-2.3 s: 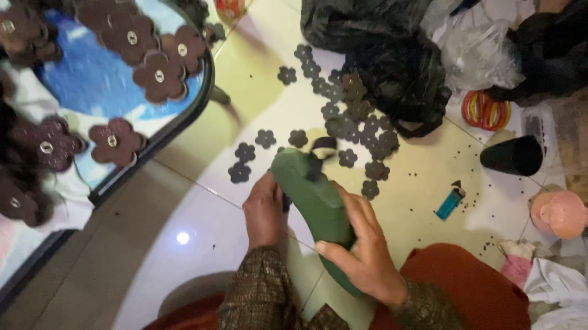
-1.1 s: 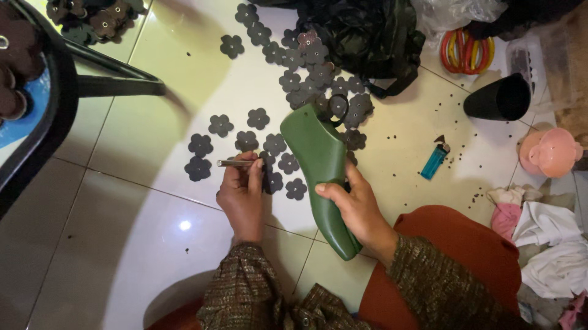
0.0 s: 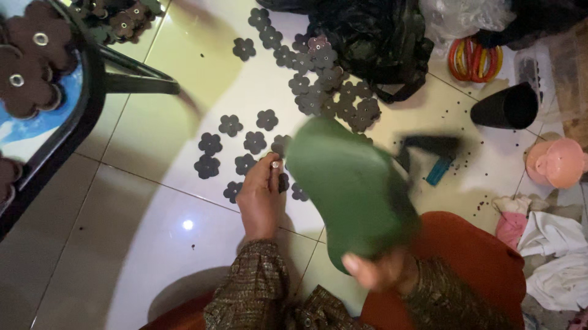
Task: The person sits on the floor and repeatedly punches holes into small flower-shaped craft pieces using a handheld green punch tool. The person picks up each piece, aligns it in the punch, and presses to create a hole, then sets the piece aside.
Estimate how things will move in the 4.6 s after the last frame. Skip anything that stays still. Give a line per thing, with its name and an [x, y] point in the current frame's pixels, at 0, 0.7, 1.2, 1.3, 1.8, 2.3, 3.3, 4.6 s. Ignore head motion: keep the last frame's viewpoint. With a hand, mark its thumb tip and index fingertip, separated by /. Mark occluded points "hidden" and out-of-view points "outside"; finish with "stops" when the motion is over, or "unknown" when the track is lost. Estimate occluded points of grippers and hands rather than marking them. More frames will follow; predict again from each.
green plastic shoe last: [351, 194] [315, 185] [302, 184] [291, 180] [341, 169] [333, 171] [325, 175] [340, 171]
metal punch rod: [276, 166] [274, 164] [252, 161] [247, 161] [224, 157] [252, 142] [245, 139] [274, 146]
left hand: [276, 165]/[273, 156] [274, 167]/[272, 153] [274, 175]/[274, 166] [273, 175]/[272, 165] [252, 154]/[247, 145] [272, 143]/[268, 135] [267, 141]/[261, 133] [280, 147]/[278, 139]
right hand: [341, 246]/[349, 184] [310, 222]/[331, 157] [305, 233]/[332, 162] [305, 230]/[323, 162] [336, 182]/[339, 158] [326, 187]/[334, 152] [319, 194]/[331, 159] [332, 219]/[344, 178]

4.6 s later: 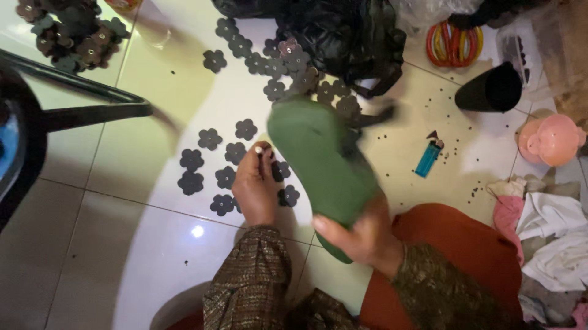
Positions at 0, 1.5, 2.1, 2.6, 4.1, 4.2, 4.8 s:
green plastic shoe last: [323, 172] [338, 157] [319, 173] [319, 172] [269, 196] [280, 200] [302, 174]
metal punch rod: [259, 151] [152, 189] [167, 191] [167, 187] hidden hidden [207, 174]
small dark flower cutout: [190, 182] [190, 182] [190, 182] [190, 178] hidden hidden [240, 170]
left hand: [266, 152]/[263, 144] [179, 173]/[173, 166] [186, 181]/[177, 173] [188, 179]/[178, 171] [246, 176]/[239, 166] [248, 177]/[240, 166] [232, 173]/[228, 164]
right hand: [319, 221]/[328, 179] [334, 171]/[334, 148] [316, 183]/[316, 159] [317, 184]/[317, 160] [290, 243]/[298, 176] [290, 237]/[299, 174] [303, 202]/[306, 166]

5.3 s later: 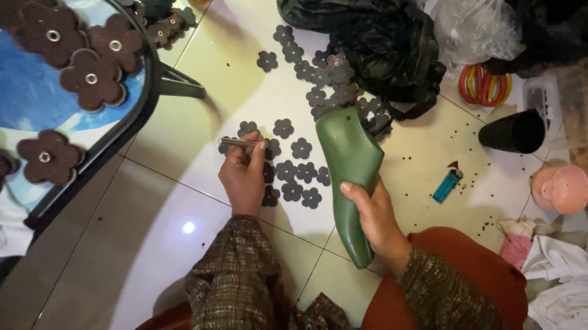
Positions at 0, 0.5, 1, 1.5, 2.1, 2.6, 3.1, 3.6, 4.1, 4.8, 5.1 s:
green plastic shoe last: [351, 176] [345, 180] [341, 182] [341, 181] [340, 181] [336, 181] [340, 184] [313, 177] [292, 167] [361, 153] [351, 155]
metal punch rod: [240, 142] [239, 144] [242, 147] [242, 146] [243, 147] [249, 151] [263, 152] hidden hidden [255, 123] [252, 127]
small dark flower cutout: [271, 148] [271, 148] [271, 148] [271, 148] [271, 148] [271, 152] [271, 153] hidden hidden [291, 163] [291, 163]
left hand: [261, 145]/[255, 135] [260, 148]/[255, 137] [261, 150]/[256, 138] [261, 150]/[257, 138] [262, 151]/[258, 139] [265, 152]/[261, 142] [271, 153]/[269, 145] [271, 159]/[270, 148] [266, 164]/[268, 154] [275, 129]/[272, 121] [272, 131]/[267, 122]
right hand: [348, 185]/[348, 169] [343, 190]/[342, 172] [339, 191]/[339, 172] [338, 190]/[342, 170] [336, 190]/[341, 170] [333, 193]/[340, 169] [335, 226]/[349, 178] [314, 222]/[338, 157] [299, 210]/[318, 154] [359, 163]/[361, 145] [349, 168]/[351, 145]

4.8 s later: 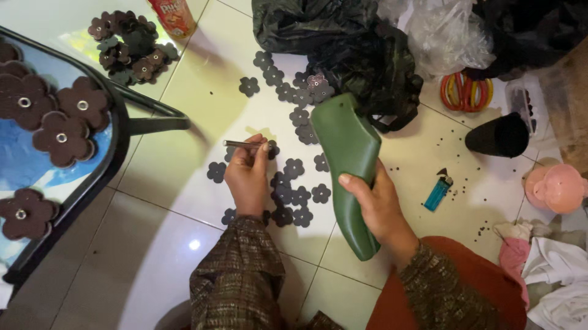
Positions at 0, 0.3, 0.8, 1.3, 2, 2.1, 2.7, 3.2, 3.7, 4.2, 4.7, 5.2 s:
green plastic shoe last: [348, 167] [338, 170] [334, 172] [332, 173] [300, 178] [309, 174] [332, 161] [327, 165] [325, 167] [322, 169] [330, 178] [290, 180]
metal punch rod: [244, 144] [241, 148] [244, 148] [249, 147] [265, 147] [268, 147] [226, 147] [213, 166] [213, 161] [226, 152] [266, 159] [235, 167]
small dark flower cutout: [231, 155] [231, 155] [231, 155] [231, 155] [231, 155] [231, 155] [231, 155] [231, 155] [231, 155] [237, 154] [269, 164] [268, 164]
left hand: [264, 148]/[261, 140] [261, 150]/[256, 141] [264, 150]/[258, 140] [265, 150]/[260, 142] [270, 153]/[268, 142] [270, 153]/[267, 141] [247, 146]/[243, 139] [231, 160]/[225, 151] [230, 156]/[224, 149] [235, 153]/[230, 147] [269, 163]/[264, 156] [270, 169]/[270, 164]
right hand: [347, 177]/[348, 158] [336, 183]/[338, 159] [333, 184]/[339, 158] [330, 186]/[339, 157] [304, 209]/[322, 156] [308, 208]/[330, 149] [336, 172]/[333, 154] [330, 171]/[329, 156] [327, 174]/[330, 152] [324, 176]/[328, 153] [326, 232]/[323, 189] [298, 217]/[313, 166]

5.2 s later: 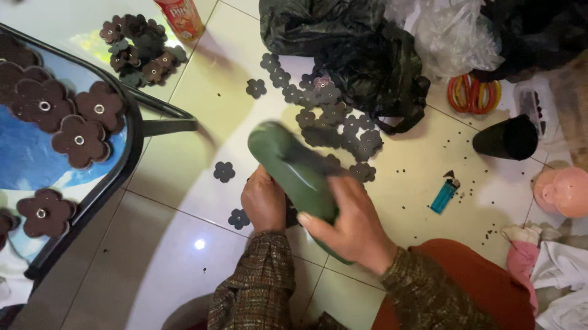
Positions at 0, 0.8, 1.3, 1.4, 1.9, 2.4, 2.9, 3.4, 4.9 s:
green plastic shoe last: [297, 182] [337, 167] [330, 171] [329, 172] [325, 173] [324, 173] [312, 181] [301, 190] [378, 242]
metal punch rod: [242, 168] [190, 182] [196, 181] [196, 180] [195, 179] [200, 177] [261, 164] hidden [171, 216]
small dark flower cutout: [224, 171] [224, 171] [224, 171] [224, 171] [224, 171] [224, 171] [264, 171] hidden [263, 166]
left hand: [276, 169]/[276, 165] [217, 171]/[212, 164] [217, 174]/[212, 166] [217, 173]/[212, 165] [218, 172]/[213, 166] [220, 171]/[214, 164] [264, 167]/[259, 161] [265, 173]/[265, 166] [180, 214]/[174, 228]
right hand: [304, 219]/[320, 168] [342, 173]/[338, 160] [333, 178]/[332, 161] [333, 179]/[332, 160] [328, 181]/[328, 160] [326, 183]/[328, 158] [318, 204]/[329, 155] [310, 223]/[325, 171] [369, 260]/[390, 214]

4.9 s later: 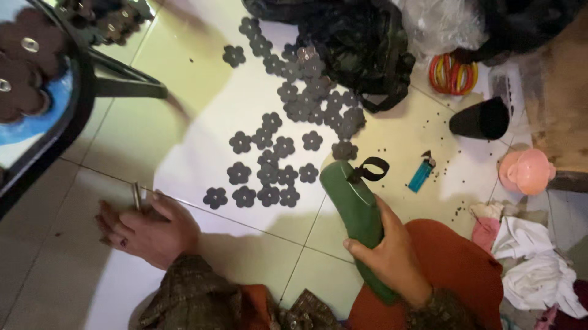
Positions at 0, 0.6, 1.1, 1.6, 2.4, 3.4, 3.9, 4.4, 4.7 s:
green plastic shoe last: [357, 220] [350, 211] [326, 197] [316, 216] [311, 189] [320, 169] [316, 170] [296, 160] [311, 145]
metal punch rod: [137, 196] [142, 194] [144, 193] [143, 192] [148, 191] stops
left hand: [148, 194]/[141, 210] [149, 194]/[143, 207] [152, 193]/[144, 206] [154, 193]/[146, 206] [157, 190]/[149, 204] stops
right hand: [348, 239]/[369, 193] [341, 235]/[361, 181] [329, 232]/[344, 180] [329, 253]/[336, 201] [313, 230]/[330, 181] [315, 201]/[343, 149] [311, 197]/[337, 144] [292, 188]/[315, 133] [301, 173]/[332, 123]

